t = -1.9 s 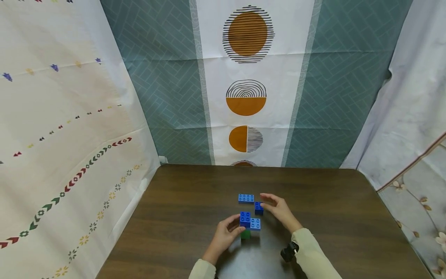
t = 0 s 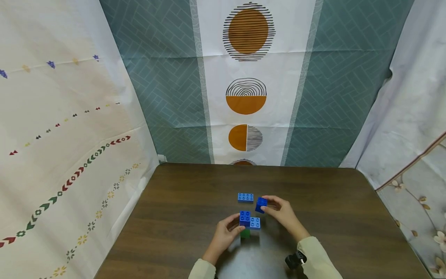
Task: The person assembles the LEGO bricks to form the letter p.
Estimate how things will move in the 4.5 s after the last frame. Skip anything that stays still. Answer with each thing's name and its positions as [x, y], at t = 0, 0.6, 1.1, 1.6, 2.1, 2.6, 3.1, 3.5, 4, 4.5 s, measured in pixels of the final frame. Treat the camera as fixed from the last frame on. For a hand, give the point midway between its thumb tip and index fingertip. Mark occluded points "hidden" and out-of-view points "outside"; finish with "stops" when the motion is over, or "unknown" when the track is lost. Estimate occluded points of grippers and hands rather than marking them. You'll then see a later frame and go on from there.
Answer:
dark blue square LEGO brick: [261, 205] [262, 211] [262, 218] stops
right hand: [260, 203] [262, 209] [261, 215] [260, 216] [259, 217] [258, 217] [258, 217] [257, 217] [261, 202] [259, 189]

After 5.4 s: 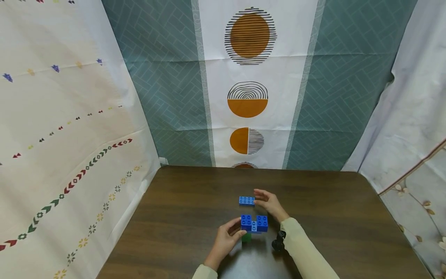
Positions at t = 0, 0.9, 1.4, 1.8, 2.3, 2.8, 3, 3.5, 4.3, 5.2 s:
light blue 2x4 LEGO brick: [247, 201] [247, 200] [248, 201] [248, 199] [251, 196] [253, 196] [253, 197] [252, 200] [252, 207] [251, 215]
right hand: [253, 196] [250, 202] [250, 202] [252, 201] [254, 197] [256, 198] [257, 198] [256, 201] [257, 207] [257, 216]

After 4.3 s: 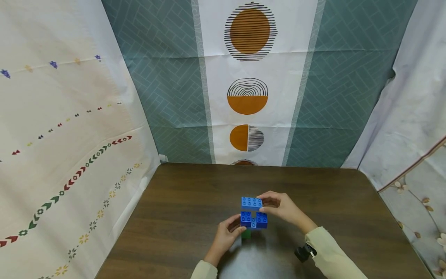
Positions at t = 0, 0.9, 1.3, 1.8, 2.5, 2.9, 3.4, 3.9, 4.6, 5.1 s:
light blue 2x4 LEGO brick: [252, 204] [251, 212] stops
right hand: [257, 204] [256, 213] [256, 213] [257, 215] [252, 214] stops

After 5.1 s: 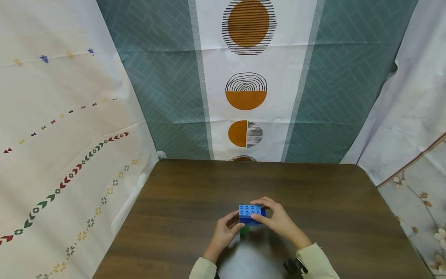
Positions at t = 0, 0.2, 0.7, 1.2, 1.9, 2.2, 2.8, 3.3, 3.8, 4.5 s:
dark blue square LEGO brick: [263, 214] [263, 214] [263, 214] [263, 214] [262, 217] [262, 217] [260, 208] [258, 203] [257, 201] [255, 199]
light blue 2x4 LEGO brick: [249, 211] [250, 211] [250, 212] [250, 211] [250, 211] [250, 212] [249, 202] [247, 194] [247, 192] [246, 190]
green and blue LEGO stack: [246, 226] [246, 225] [246, 225] [246, 225] [246, 225] [246, 225] [245, 220] [244, 218] [243, 217] [241, 214]
left hand: [241, 218] [241, 218] [241, 219] [241, 218] [240, 221] [239, 221] [238, 214] [237, 210] [236, 208] [236, 205]
right hand: [249, 211] [253, 211] [253, 211] [254, 211] [263, 215] [262, 216] [261, 207] [260, 201] [258, 199] [256, 199]

